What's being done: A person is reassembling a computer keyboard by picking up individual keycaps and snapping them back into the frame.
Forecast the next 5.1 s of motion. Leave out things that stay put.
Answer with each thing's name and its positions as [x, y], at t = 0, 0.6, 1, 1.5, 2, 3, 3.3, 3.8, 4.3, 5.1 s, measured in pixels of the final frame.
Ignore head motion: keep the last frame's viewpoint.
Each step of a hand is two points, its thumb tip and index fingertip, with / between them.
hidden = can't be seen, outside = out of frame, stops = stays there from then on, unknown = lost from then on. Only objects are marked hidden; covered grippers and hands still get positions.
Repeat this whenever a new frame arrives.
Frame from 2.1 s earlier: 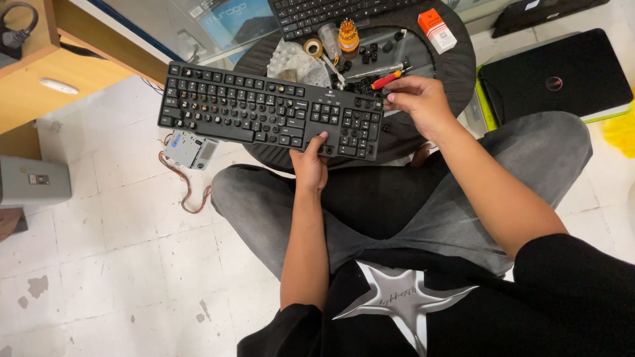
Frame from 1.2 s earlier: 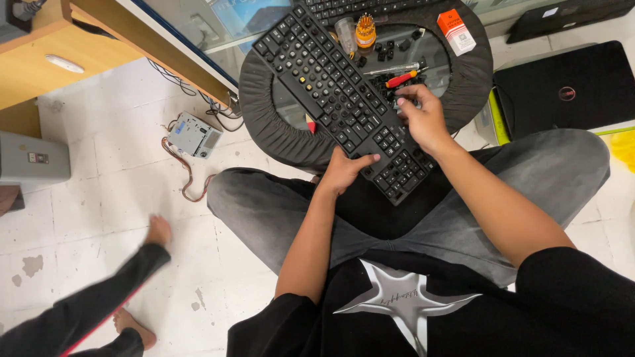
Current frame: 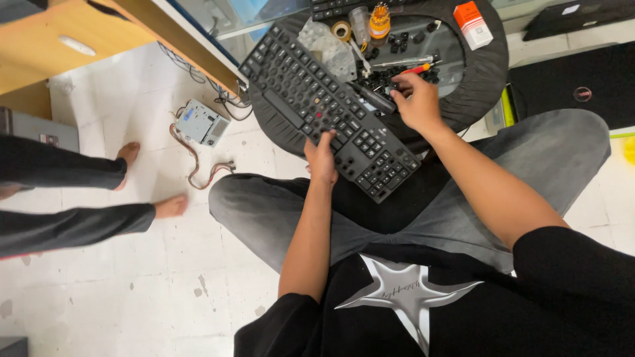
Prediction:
black keyboard with missing keys: [328, 113] [321, 109] [321, 114] [319, 131] [314, 132] [321, 124] stops
left hand: [334, 126]/[325, 125] [320, 125]/[319, 121] [319, 129]/[317, 124] [316, 134]/[310, 138] [311, 134]/[309, 140] [319, 134]/[318, 133] stops
right hand: [393, 92]/[394, 79] [426, 82]/[424, 74] [399, 83]/[394, 79] [392, 84]/[388, 75] [387, 69]/[389, 63] [398, 79]/[395, 71] [385, 80]/[379, 76] [379, 84]/[378, 80] [386, 74]/[385, 68] [394, 61]/[392, 56]

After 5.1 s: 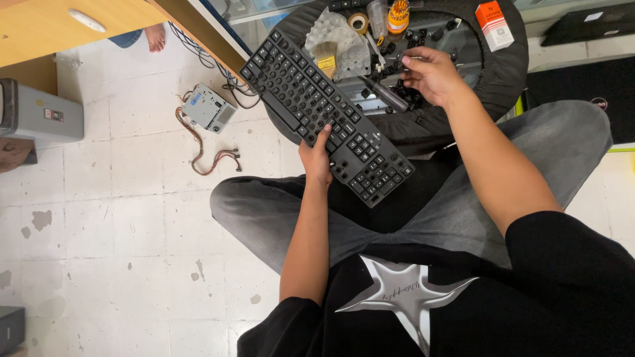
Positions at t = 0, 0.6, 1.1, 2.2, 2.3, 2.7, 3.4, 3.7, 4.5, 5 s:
black keyboard with missing keys: [325, 117] [331, 115] [345, 105] [367, 94] [366, 95] [348, 97] [336, 105] [342, 113] [344, 120] [342, 119]
black keycap: [401, 60] [403, 67] [421, 76] [425, 86] [417, 94] [409, 96] [376, 104] [369, 108] [374, 112] [374, 117]
left hand: [325, 129]/[322, 126] [330, 127]/[327, 126] [345, 120]/[340, 119] [373, 111]/[360, 108] [373, 112]/[359, 109] [358, 120]/[348, 118] [342, 142]/[336, 133] [336, 139]/[341, 133] [324, 126]/[346, 128] [332, 128]/[341, 136]
right hand: [406, 60]/[404, 55] [414, 71]/[411, 49] [432, 79]/[430, 71] [436, 95]/[433, 75] [424, 100]/[425, 78] [416, 98]/[411, 86] [376, 108]/[379, 98] [371, 111]/[371, 106] [376, 115]/[379, 114] [377, 118]/[381, 118]

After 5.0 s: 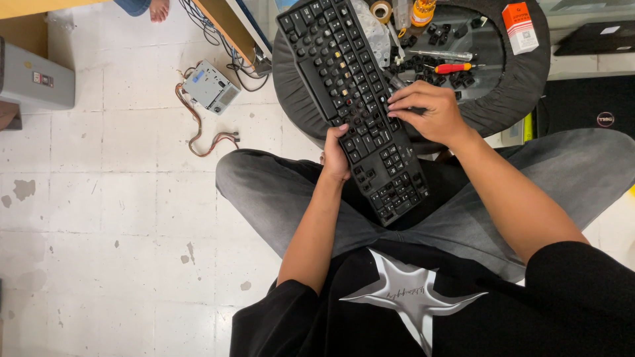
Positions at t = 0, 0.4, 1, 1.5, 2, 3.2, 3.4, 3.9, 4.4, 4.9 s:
black keyboard with missing keys: [352, 109] [350, 107] [352, 106] [356, 107] [364, 108] [360, 117] [355, 107] [358, 119] [362, 122] [370, 122]
black keycap: [387, 108] [384, 109] [390, 111] [392, 115] [396, 119] [389, 113] [393, 109] [403, 115] [413, 120] [418, 123]
left hand: [342, 118]/[350, 127] [345, 122]/[325, 149] [352, 133]/[346, 120] [350, 145]/[353, 132] [362, 148]/[366, 125] [350, 143]/[347, 133] [358, 154]/[350, 130] [372, 169]/[372, 167] [381, 176]/[377, 173] [380, 178]/[374, 182]
right hand: [390, 110]/[394, 110] [388, 113]/[391, 111] [392, 114]/[394, 107] [398, 113]/[394, 110] [401, 118]/[397, 112] [391, 117]/[390, 110] [394, 115]/[398, 102] [399, 119]/[405, 111] [416, 118]/[418, 114] [419, 126]/[422, 118]

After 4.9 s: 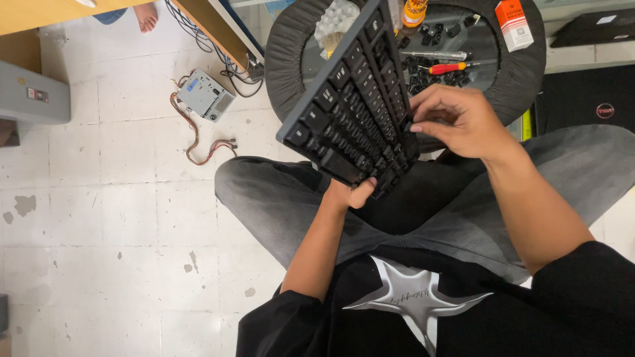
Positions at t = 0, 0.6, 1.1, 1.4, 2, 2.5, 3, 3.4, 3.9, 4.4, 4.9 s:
black keyboard with missing keys: [363, 124] [351, 116] [350, 115] [348, 120] [324, 133] [338, 124] [337, 125] [330, 127] [331, 127] [327, 129] [332, 132]
black keycap: [411, 124] [389, 119] [385, 124] hidden hidden hidden hidden hidden hidden hidden hidden
left hand: [375, 180]/[368, 184] [348, 162]/[346, 137] [343, 151]/[342, 137] [335, 143]/[337, 135] [309, 153]/[313, 149] [322, 144]/[327, 139] [319, 144]/[325, 135] [313, 146]/[318, 139] [313, 146]/[319, 137] [310, 148]/[316, 138] [312, 149]/[316, 142]
right hand: [412, 126]/[415, 119] [391, 125]/[393, 116] [384, 128]/[386, 113] [419, 69]/[417, 62] [396, 61]/[394, 53] [403, 72]/[402, 68] [404, 74]/[408, 67] [394, 75]/[394, 67] [400, 63]/[396, 57] [398, 66]/[395, 59] [398, 61]/[398, 54]

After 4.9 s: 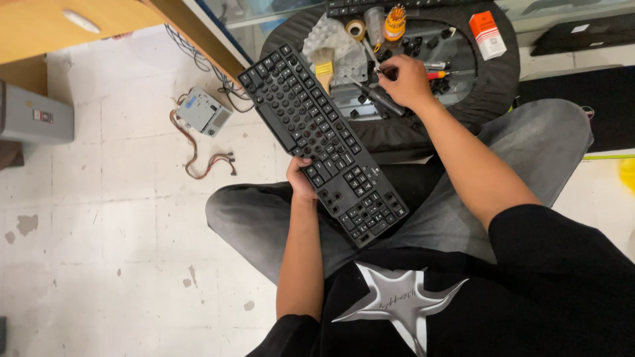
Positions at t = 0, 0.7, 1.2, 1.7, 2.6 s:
black keyboard with missing keys: [323, 145] [363, 126] [373, 119] [335, 116] [295, 121]
black keycap: [380, 71] [418, 75] [437, 73] [417, 80] [392, 94]
left hand: [304, 162]/[308, 156] [343, 137]/[352, 125] [346, 124]/[357, 115] [325, 134]/[329, 118] [299, 141]/[297, 121]
right hand: [383, 77]/[383, 69] [423, 83]/[419, 69] [442, 85]/[440, 67] [425, 87]/[415, 73] [399, 102]/[394, 89]

